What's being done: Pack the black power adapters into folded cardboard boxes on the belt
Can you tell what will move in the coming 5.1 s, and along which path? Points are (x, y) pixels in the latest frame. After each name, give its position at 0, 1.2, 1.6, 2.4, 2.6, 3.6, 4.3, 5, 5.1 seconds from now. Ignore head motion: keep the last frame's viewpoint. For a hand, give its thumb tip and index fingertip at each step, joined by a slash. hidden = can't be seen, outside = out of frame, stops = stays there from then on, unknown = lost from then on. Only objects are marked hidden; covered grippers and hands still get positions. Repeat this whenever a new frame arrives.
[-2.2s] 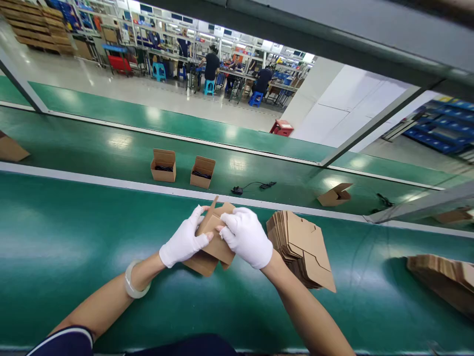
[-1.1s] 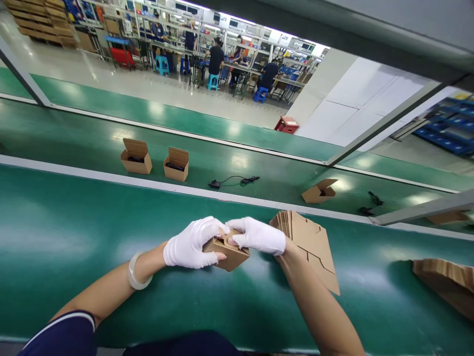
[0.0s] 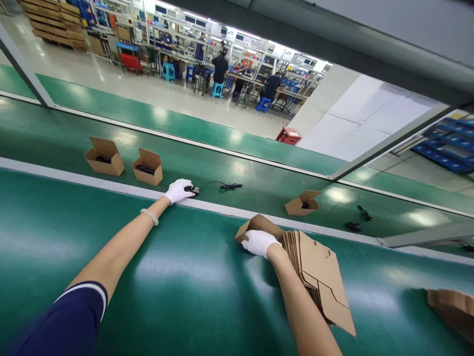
small brown cardboard box: (256, 229) (261, 236) (261, 236) (257, 241) (262, 240) (253, 213) (225, 195) stops
black power adapter with cord: (196, 189) (161, 183) (212, 217) (261, 236) (257, 234) (252, 218) (224, 198) stops
small brown cardboard box: hidden hidden hidden hidden hidden (323, 276) (299, 269) (227, 276) (224, 278)
left hand: (196, 192)/(192, 187) (142, 165)/(157, 174) (205, 198)/(206, 200) (248, 232)/(255, 220) (246, 234)/(255, 223) (236, 203)/(239, 198) (305, 309)/(283, 233) (228, 252)/(221, 215) (231, 263)/(223, 216)
right hand: (244, 241)/(241, 237) (189, 195)/(187, 192) (211, 208)/(212, 207) (261, 232)/(257, 229) (254, 236)/(251, 235) (324, 238)/(330, 251) (319, 227)/(312, 221) (229, 247)/(237, 245) (227, 248)/(233, 250)

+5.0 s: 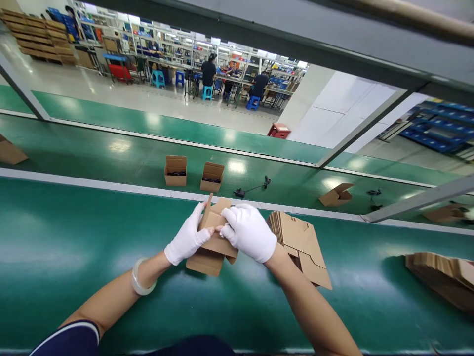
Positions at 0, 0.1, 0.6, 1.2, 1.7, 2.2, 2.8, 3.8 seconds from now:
small brown cardboard box: (213, 240) (211, 243) (222, 230) (221, 248) (222, 208) (247, 214) (248, 217) (252, 224)
black power adapter with cord: (245, 191) (245, 191) (245, 191) (245, 191) (245, 191) (193, 185) (184, 151) (262, 211)
left hand: (215, 225)/(210, 199) (218, 234)/(212, 199) (219, 247)/(214, 231) (219, 251)/(218, 235) (220, 226)/(217, 194) (194, 190)/(192, 184) (177, 137)/(190, 145) (244, 216)/(242, 201)
right hand: (218, 222)/(226, 222) (217, 224)/(223, 228) (234, 215)/(224, 204) (218, 237)/(218, 238) (239, 210)/(229, 213) (241, 227)/(243, 227) (169, 234)/(175, 207) (265, 208)/(266, 210)

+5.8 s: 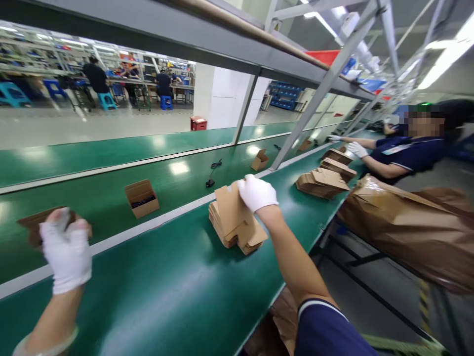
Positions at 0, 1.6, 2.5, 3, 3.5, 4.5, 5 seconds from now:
small brown cardboard box: (233, 208) hidden (153, 237) (179, 228) (195, 223) (190, 227) (190, 227)
black power adapter with cord: (212, 177) (212, 177) (212, 177) (212, 177) (144, 214) hidden (161, 277)

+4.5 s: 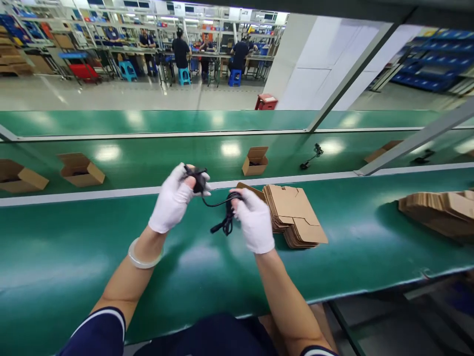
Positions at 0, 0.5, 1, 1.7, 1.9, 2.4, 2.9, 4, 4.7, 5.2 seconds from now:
small brown cardboard box: (250, 192) (250, 192) (244, 201) (246, 198) (247, 200) (229, 160) (84, 165) stops
black power adapter with cord: (206, 190) (236, 208) (239, 197) (237, 199) (241, 200) (196, 190) (81, 166) stops
small brown cardboard box: (295, 211) (295, 211) (295, 211) (295, 211) (295, 211) (295, 211) (268, 197) (228, 200) (232, 216) (233, 184)
left hand: (194, 176)/(196, 169) (231, 198)/(233, 188) (234, 201)/(239, 188) (238, 203)/(239, 193) (238, 199)/(239, 194) (224, 153)/(222, 154) (274, 229)/(249, 177) (226, 209)/(219, 201) (234, 220)/(232, 208) (232, 204)/(223, 172)
right hand: (230, 200)/(225, 193) (247, 194)/(245, 194) (241, 198)/(240, 196) (241, 205)/(239, 204) (245, 204)/(238, 199) (301, 189)/(304, 196) (283, 165)/(275, 164) (260, 175)/(253, 162) (232, 206)/(231, 209) (247, 188)/(242, 190)

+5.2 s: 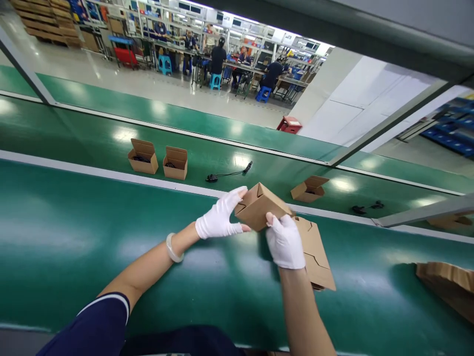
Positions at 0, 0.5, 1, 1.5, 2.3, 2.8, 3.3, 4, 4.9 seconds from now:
small brown cardboard box: (261, 208) (255, 209) (270, 221) (270, 221) (256, 218) (255, 219) (256, 223) (249, 196) (236, 173)
black power adapter with cord: (218, 177) (204, 171) (207, 144) (222, 213) (247, 213) (248, 214) (249, 215) (246, 198) (236, 177)
small brown cardboard box: (313, 252) (313, 252) (313, 252) (313, 252) (313, 252) (313, 252) (313, 252) (313, 252) (332, 247)
left hand: (247, 223)/(245, 189) (207, 175)/(202, 172) (199, 131)/(214, 135) (222, 202)/(220, 192) (245, 217)/(252, 209) (243, 218)/(249, 209) (244, 218)/(251, 211) (235, 193)/(238, 187) (228, 171)/(226, 168)
right hand: (267, 212)/(259, 212) (245, 221)/(242, 220) (187, 224)/(191, 202) (230, 207)/(226, 196) (250, 215)/(248, 212) (250, 219)/(250, 221) (248, 221)/(249, 221) (305, 221)/(305, 223) (331, 219)/(333, 221)

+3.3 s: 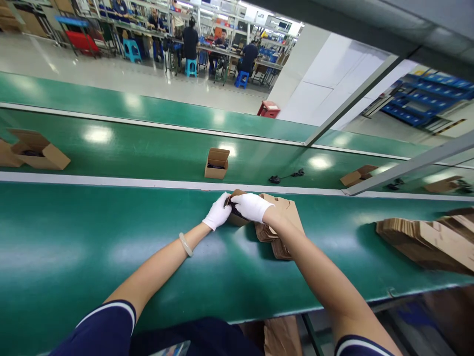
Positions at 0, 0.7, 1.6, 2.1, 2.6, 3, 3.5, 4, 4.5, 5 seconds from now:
small brown cardboard box: (238, 209) (229, 184) (216, 162) (202, 164) (189, 163) (177, 160) (162, 167) (147, 165) (124, 162) (8, 159)
black power adapter with cord: (230, 202) (227, 186) (216, 167) (203, 168) (192, 167) (179, 163) hidden hidden hidden (1, 161)
small brown cardboard box: (287, 218) (287, 218) (305, 219) (230, 208) (227, 217) (215, 224) (210, 237) (201, 237) (191, 238) (160, 212)
left hand: (229, 206)/(234, 198) (218, 183)/(220, 176) (209, 162)/(206, 159) (198, 163)/(195, 161) (182, 160)/(176, 157) (175, 159)/(173, 161) (169, 165)/(165, 163) (153, 158)/(149, 154) (144, 160)/(139, 157) (177, 245)/(165, 197)
right hand: (232, 208)/(233, 208) (284, 200)/(284, 202) (305, 194)/(307, 196) (242, 187)/(239, 185) (236, 196)/(233, 195) (223, 202)/(220, 200) (218, 208)/(214, 208) (212, 206)/(207, 205) (206, 207)/(201, 206) (187, 189)/(183, 188)

